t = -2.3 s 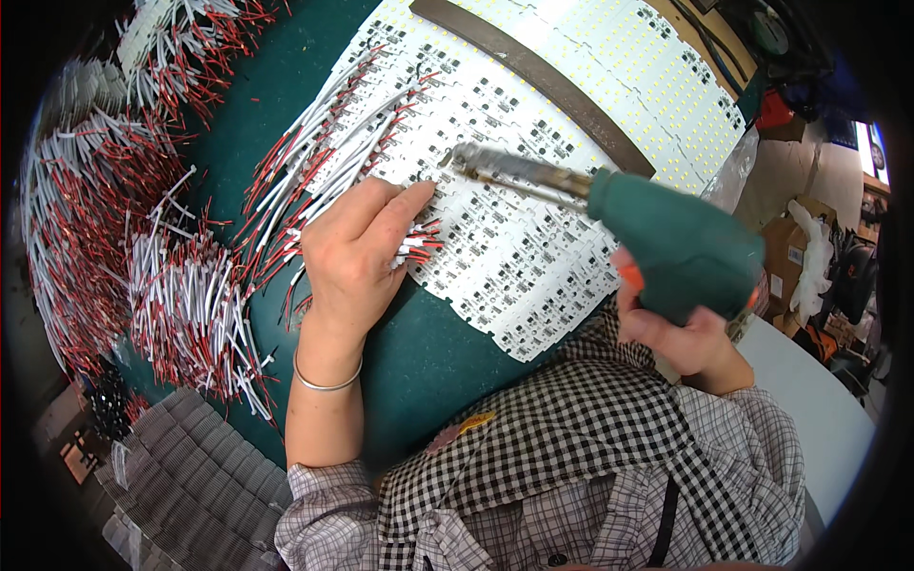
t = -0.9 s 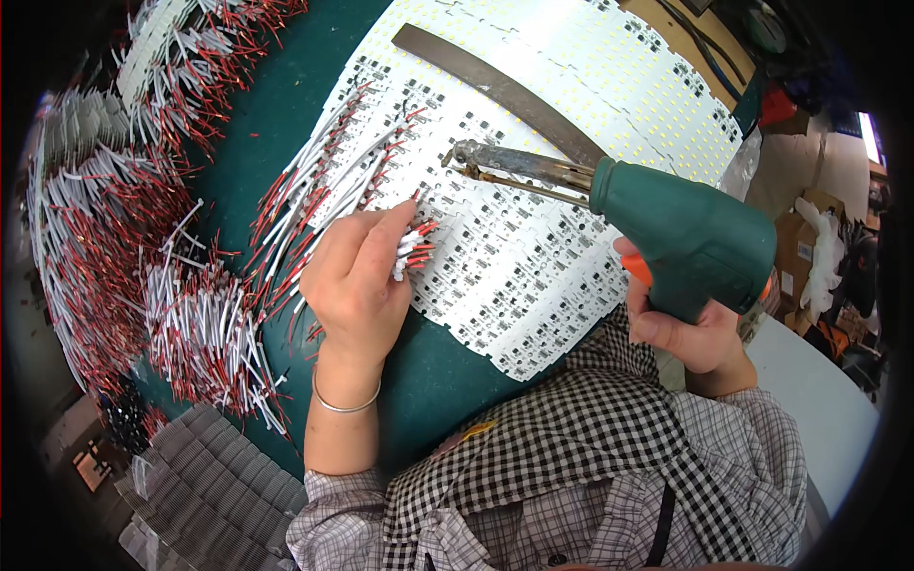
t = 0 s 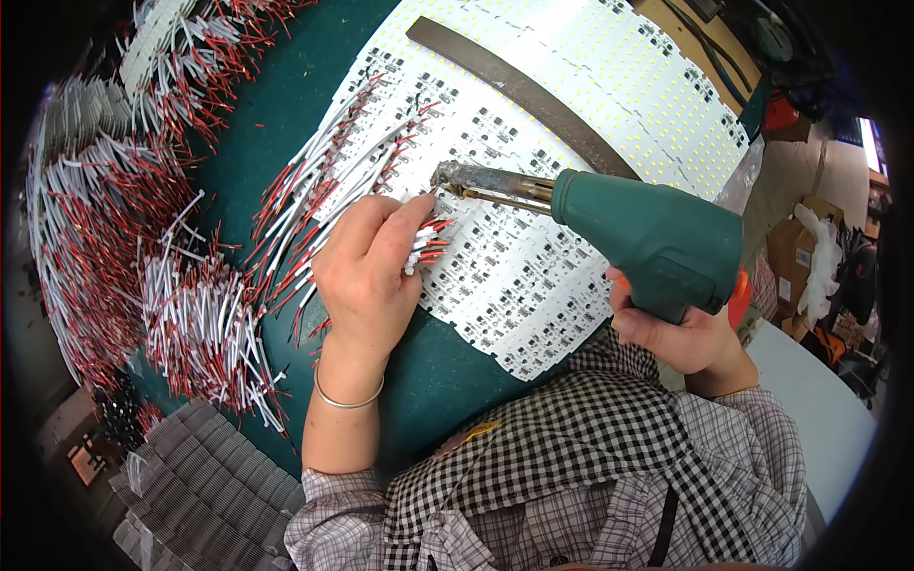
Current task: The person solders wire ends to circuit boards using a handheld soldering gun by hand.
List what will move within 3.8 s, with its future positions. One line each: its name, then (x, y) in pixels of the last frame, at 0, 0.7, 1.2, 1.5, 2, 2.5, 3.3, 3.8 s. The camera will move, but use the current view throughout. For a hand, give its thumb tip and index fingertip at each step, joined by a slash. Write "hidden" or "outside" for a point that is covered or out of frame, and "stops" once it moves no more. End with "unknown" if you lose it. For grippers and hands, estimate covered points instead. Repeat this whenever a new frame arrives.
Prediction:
green soldering gun: (626, 224) (654, 207) (647, 240) (640, 242) (695, 224) (661, 232) (714, 203) (813, 138)
small bundle of red and white wires: (420, 246) (421, 242) (416, 245) (410, 241) (417, 241) (429, 246) (432, 247) (454, 265)
left hand: (400, 239)/(423, 201) (402, 235)/(422, 197) (397, 236)/(435, 205) (392, 238)/(433, 204) (394, 238)/(435, 203) (414, 232)/(435, 207) (410, 235)/(438, 207) (427, 256)/(455, 205)
right hand: (612, 328)/(620, 282) (634, 320)/(633, 240) (633, 335)/(631, 280) (626, 333)/(624, 286) (655, 337)/(658, 248) (635, 338)/(642, 248) (671, 313)/(678, 208) (776, 230)/(759, 141)

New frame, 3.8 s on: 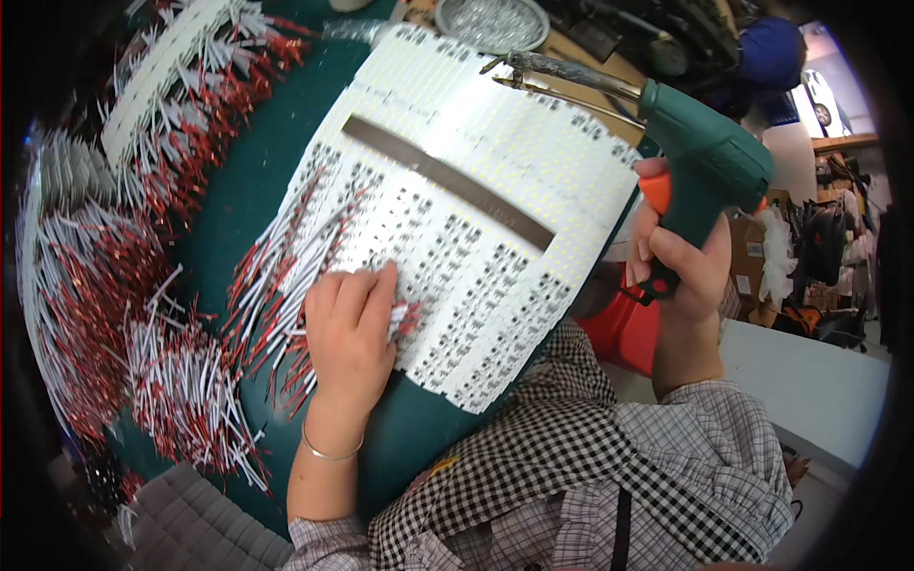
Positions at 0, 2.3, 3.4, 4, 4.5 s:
green soldering gun: (691, 138) (572, 249) (552, 252) (597, 226) (579, 263)
small bundle of red and white wires: (398, 320) (378, 308) (372, 309) (365, 305) (373, 308)
left hand: (376, 315)/(393, 270) (367, 293)/(372, 255) (369, 296)/(373, 256) (366, 290)/(373, 252) (374, 293)/(382, 259)
right hand: (663, 231)/(644, 161) (571, 348)/(554, 273) (559, 339)/(547, 283) (587, 323)/(578, 249) (578, 356)/(561, 299)

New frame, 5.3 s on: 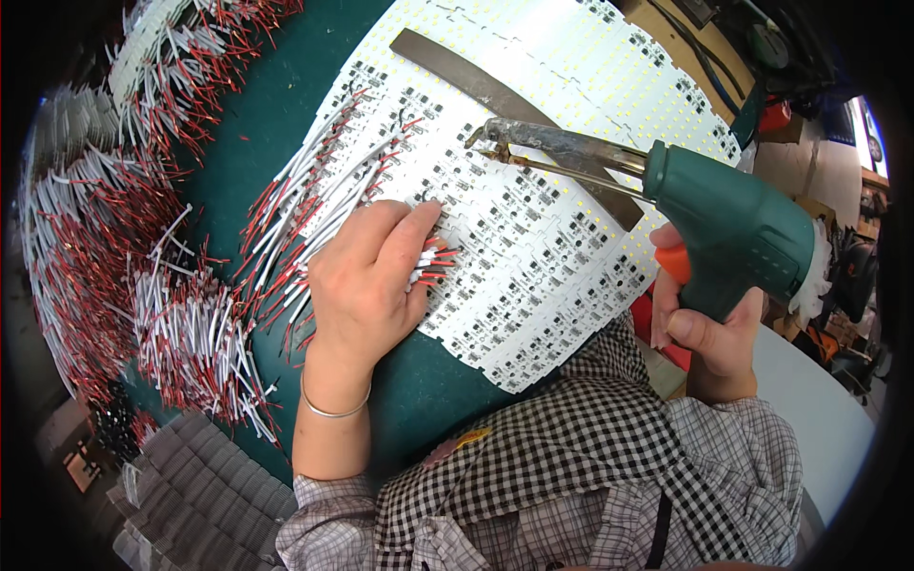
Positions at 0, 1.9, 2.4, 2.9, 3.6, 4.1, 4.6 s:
green soldering gun: (707, 204) (641, 228) (639, 224) (676, 203) (683, 243) (650, 253) (647, 269)
small bundle of red and white wires: (424, 264) (431, 239) (427, 241) (434, 233) (431, 233) (429, 237) (442, 237)
left hand: (412, 240)/(427, 208) (420, 234)/(427, 194) (421, 234)/(428, 191) (409, 234)/(428, 188) (405, 227)/(436, 193) stops
right hand: (672, 325)/(680, 213) (625, 328)/(621, 257) (624, 329)/(625, 293) (645, 319)/(645, 238) (653, 350)/(654, 270) (630, 344)/(635, 309) (624, 349)/(624, 315)

